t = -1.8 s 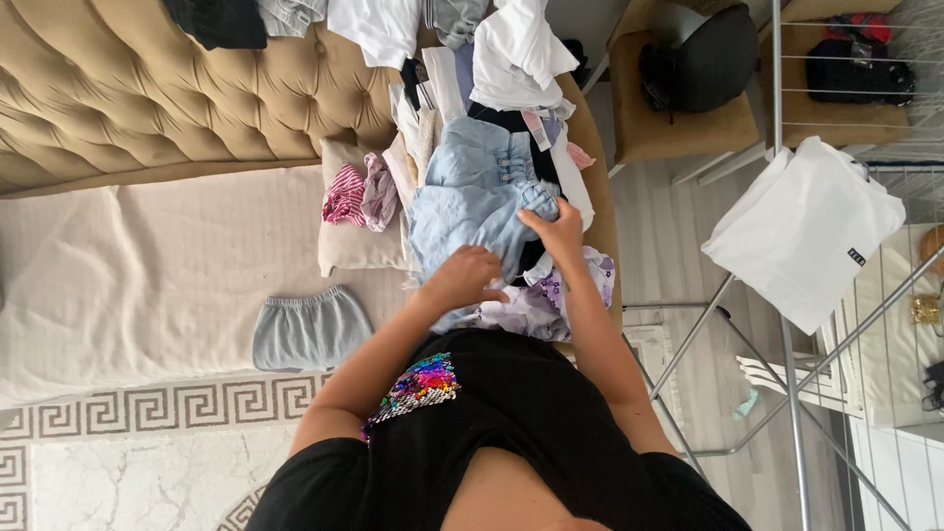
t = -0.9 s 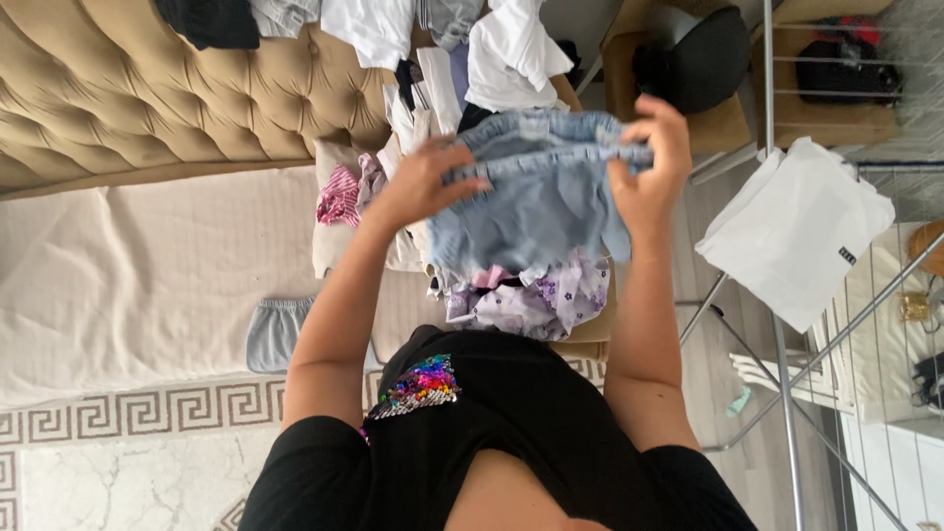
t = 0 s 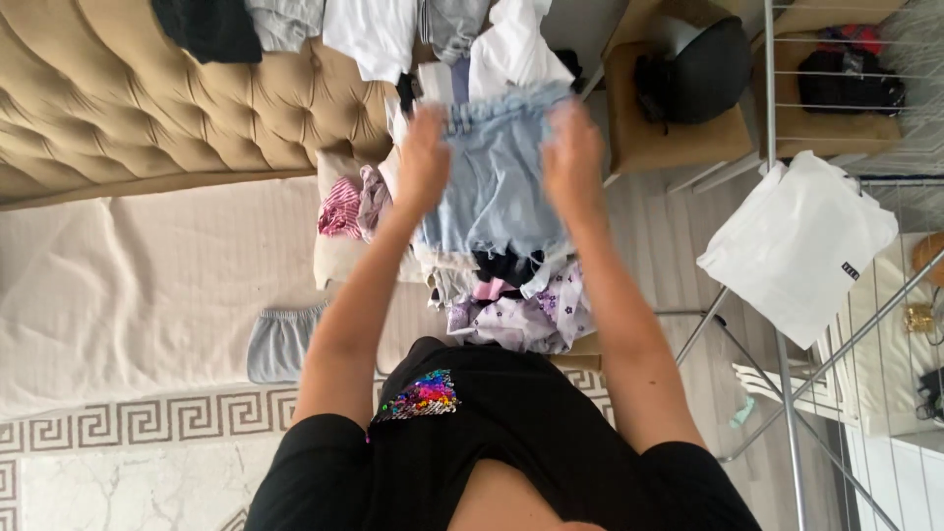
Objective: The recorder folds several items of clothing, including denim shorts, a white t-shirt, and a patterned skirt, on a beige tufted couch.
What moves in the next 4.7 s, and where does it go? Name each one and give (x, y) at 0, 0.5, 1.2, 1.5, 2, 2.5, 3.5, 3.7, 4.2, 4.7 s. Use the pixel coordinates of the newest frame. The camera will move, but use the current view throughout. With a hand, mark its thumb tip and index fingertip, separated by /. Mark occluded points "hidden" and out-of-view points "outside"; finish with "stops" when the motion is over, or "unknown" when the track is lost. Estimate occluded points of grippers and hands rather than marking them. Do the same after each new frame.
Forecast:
light blue denim skirt-style shorts: (494, 177) (494, 181) (491, 190) (492, 193) (495, 184) (492, 192) (489, 200) stops
left hand: (437, 148)/(440, 107) (437, 244)/(403, 208) (485, 210)/(483, 177) (460, 227)/(423, 188) (489, 182)/(492, 148) (462, 216)/(429, 182) (478, 247)/(480, 213) (462, 259)/(456, 228) (426, 217)/(402, 206) (422, 201)/(424, 184)
right hand: (545, 138)/(555, 105) (503, 241)/(525, 201) (485, 230)/(503, 187) (501, 242)/(534, 208) (496, 162)/(502, 132) (506, 227)/(538, 189) (493, 245)/(506, 210) (524, 239)/(548, 215) (542, 179)/(556, 167) (548, 168)/(561, 160)

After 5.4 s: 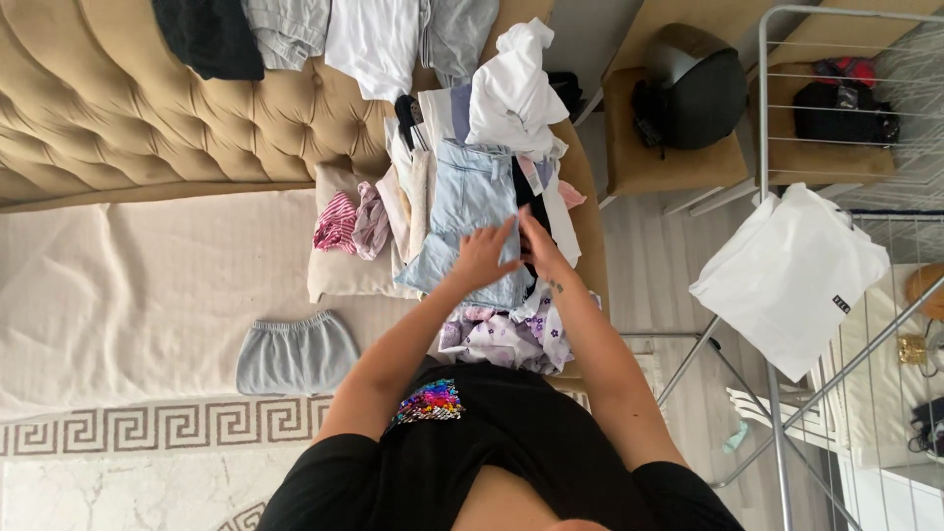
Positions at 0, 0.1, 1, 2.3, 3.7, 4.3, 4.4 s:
light blue denim skirt-style shorts: (469, 224) (471, 224) (509, 206) (513, 216) (504, 218) (511, 207) (510, 203)
left hand: (519, 267)/(509, 216) (520, 277)/(511, 231) (448, 267)/(461, 252) (515, 204)/(509, 162) (498, 291)/(479, 239) (480, 235)/(462, 200) (485, 227)/(463, 192)
right hand: (527, 210)/(513, 210) (507, 222)/(508, 218) (539, 202)/(569, 186) (512, 169)/(507, 141) (486, 225)/(514, 182) (507, 277)/(516, 254) (519, 262)/(533, 242)

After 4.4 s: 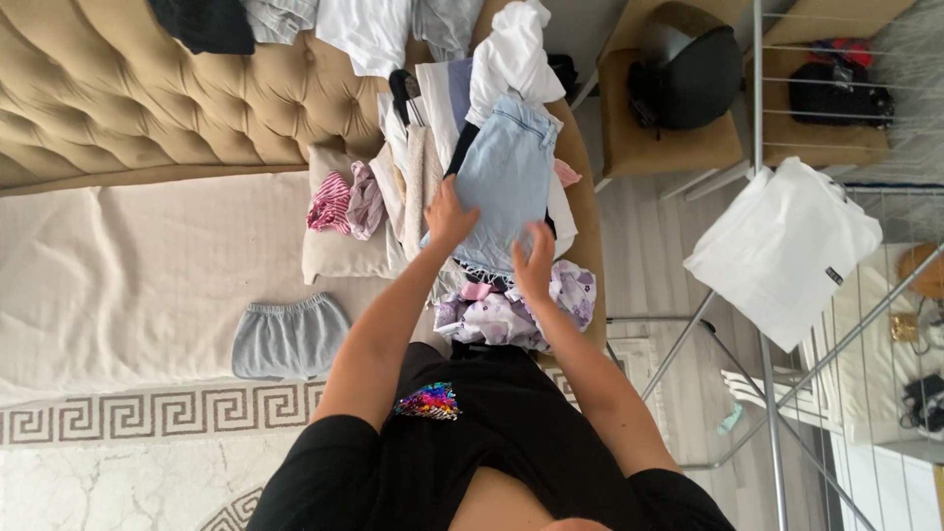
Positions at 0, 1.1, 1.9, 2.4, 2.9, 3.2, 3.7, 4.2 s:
light blue denim skirt-style shorts: (501, 186) (363, 145) (294, 16) (288, 29) stops
white t-shirt: (512, 65) (512, 65) (512, 65) (509, 72) (524, 111) (502, 170) (456, 212) (468, 219)
left hand: (477, 209)/(453, 174) (312, 153)/(296, 89) (319, 39)/outside (430, 99)/(432, 72) (464, 143)/(459, 109) (440, 156)/(442, 147) (432, 179)/(446, 169) (414, 183)/(427, 179)
right hand: (510, 244)/(525, 224) (385, 122)/(396, 103) (371, 82)/(367, 72) (480, 118)/(490, 103) (605, 80)/(582, 57) (616, 111)/(588, 98) (501, 216)/(484, 193) (512, 208)/(514, 191)

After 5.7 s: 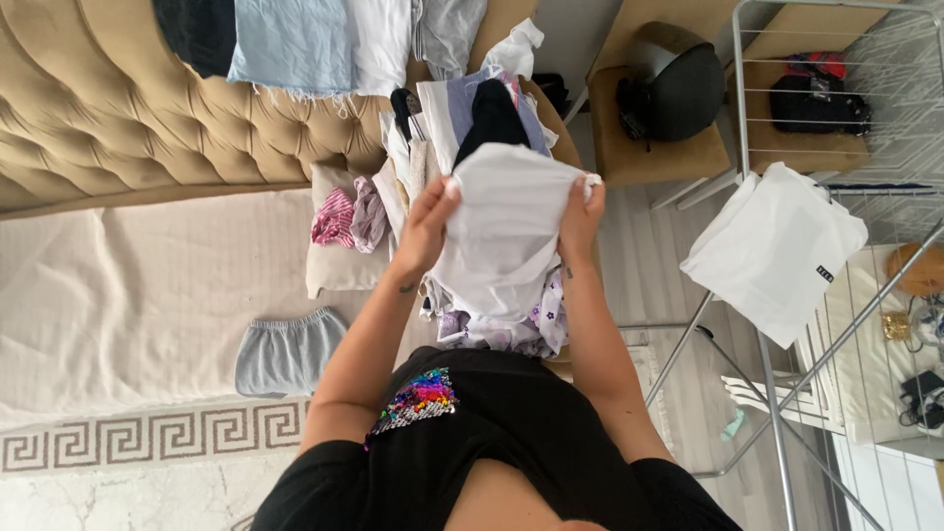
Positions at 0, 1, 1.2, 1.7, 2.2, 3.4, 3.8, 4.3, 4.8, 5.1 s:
white t-shirt: (504, 229) (486, 208) (505, 206) (512, 235) (478, 235) (486, 216) (482, 197) (474, 214) (477, 255) (492, 242)
left hand: (456, 194)/(467, 184) (436, 194)/(401, 153) (489, 222)/(482, 207) (483, 208)/(474, 209) (453, 186)/(460, 189) (403, 173)/(410, 185) (480, 211)/(436, 128) (409, 175)/(368, 133) (450, 222)/(461, 205) (463, 243)/(454, 217)
right hand: (577, 178)/(572, 173) (535, 219)/(516, 203) (508, 235)/(501, 203) (538, 223)/(538, 202) (497, 230)/(491, 214) (592, 194)/(600, 181) (493, 245)/(486, 227) (543, 230)/(527, 207) (515, 259)/(527, 238) (521, 246)/(548, 213)

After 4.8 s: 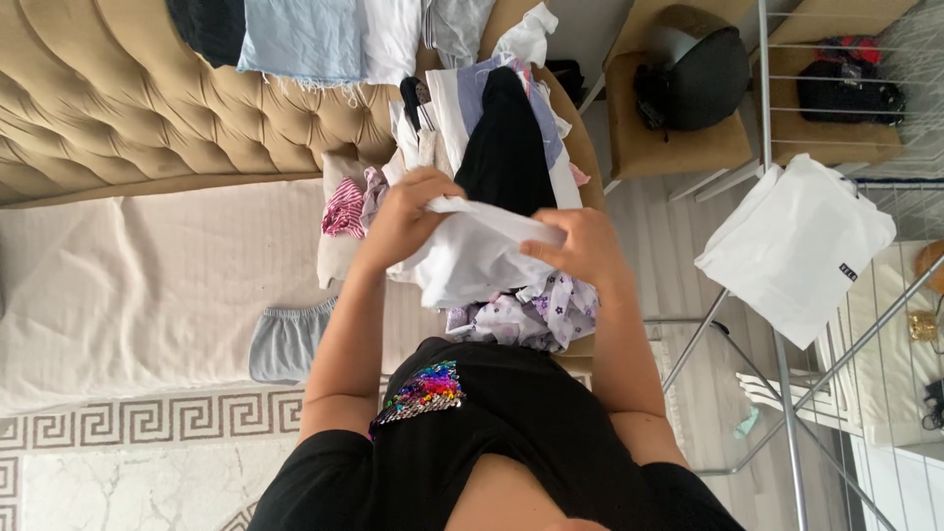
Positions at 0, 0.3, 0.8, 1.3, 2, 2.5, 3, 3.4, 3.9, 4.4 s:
white t-shirt: (479, 248) (494, 235) (494, 242) (476, 220) (463, 264) (475, 188) (479, 184) (479, 199) (480, 197) (495, 200)
left hand: (452, 214)/(463, 197) (464, 236)/(455, 209) (443, 226)/(451, 192) (408, 177)/(406, 167) (422, 204)/(424, 197) (491, 215)/(474, 179) (469, 187)/(472, 193) (470, 196)/(472, 200) (478, 205)/(462, 171) (414, 187)/(408, 180)
right hand: (518, 252)/(531, 232) (524, 239)/(552, 207) (574, 192)/(563, 186) (592, 164)/(599, 172) (473, 238)/(465, 238) (498, 204)/(492, 200) (496, 208)/(500, 175) (495, 218)/(492, 200) (495, 216)/(506, 179) (605, 170)/(619, 172)

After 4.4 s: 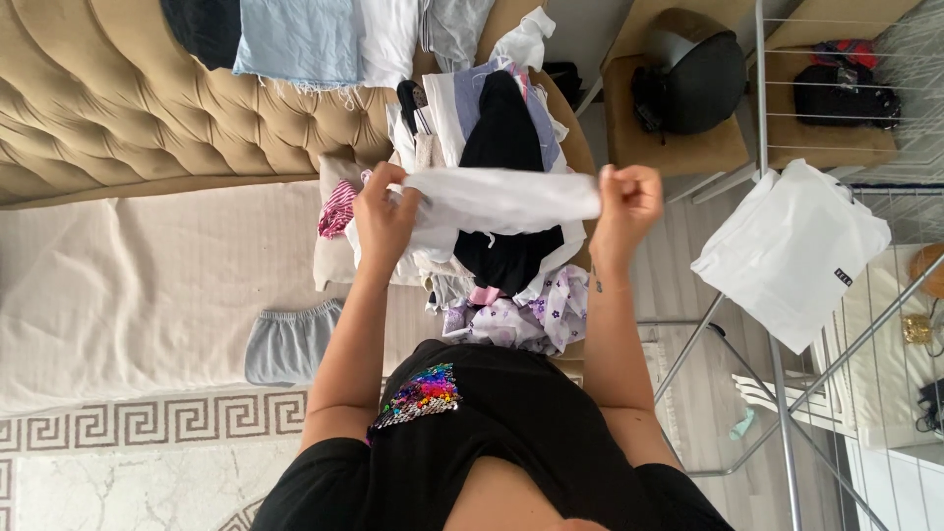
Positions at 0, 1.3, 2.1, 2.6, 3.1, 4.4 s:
white t-shirt: (494, 202) (483, 238) (492, 236) (503, 183) (496, 136) (490, 168)
left hand: (413, 189)/(406, 182) (418, 242)/(422, 223) (395, 262)/(407, 250) (358, 149)/(367, 122) (401, 214)/(417, 209) (436, 120)/(430, 91)
right hand: (604, 172)/(618, 174) (599, 199)/(594, 190) (592, 221)/(589, 217) (658, 122)/(656, 119) (589, 204)/(591, 198) (551, 125)/(561, 105)

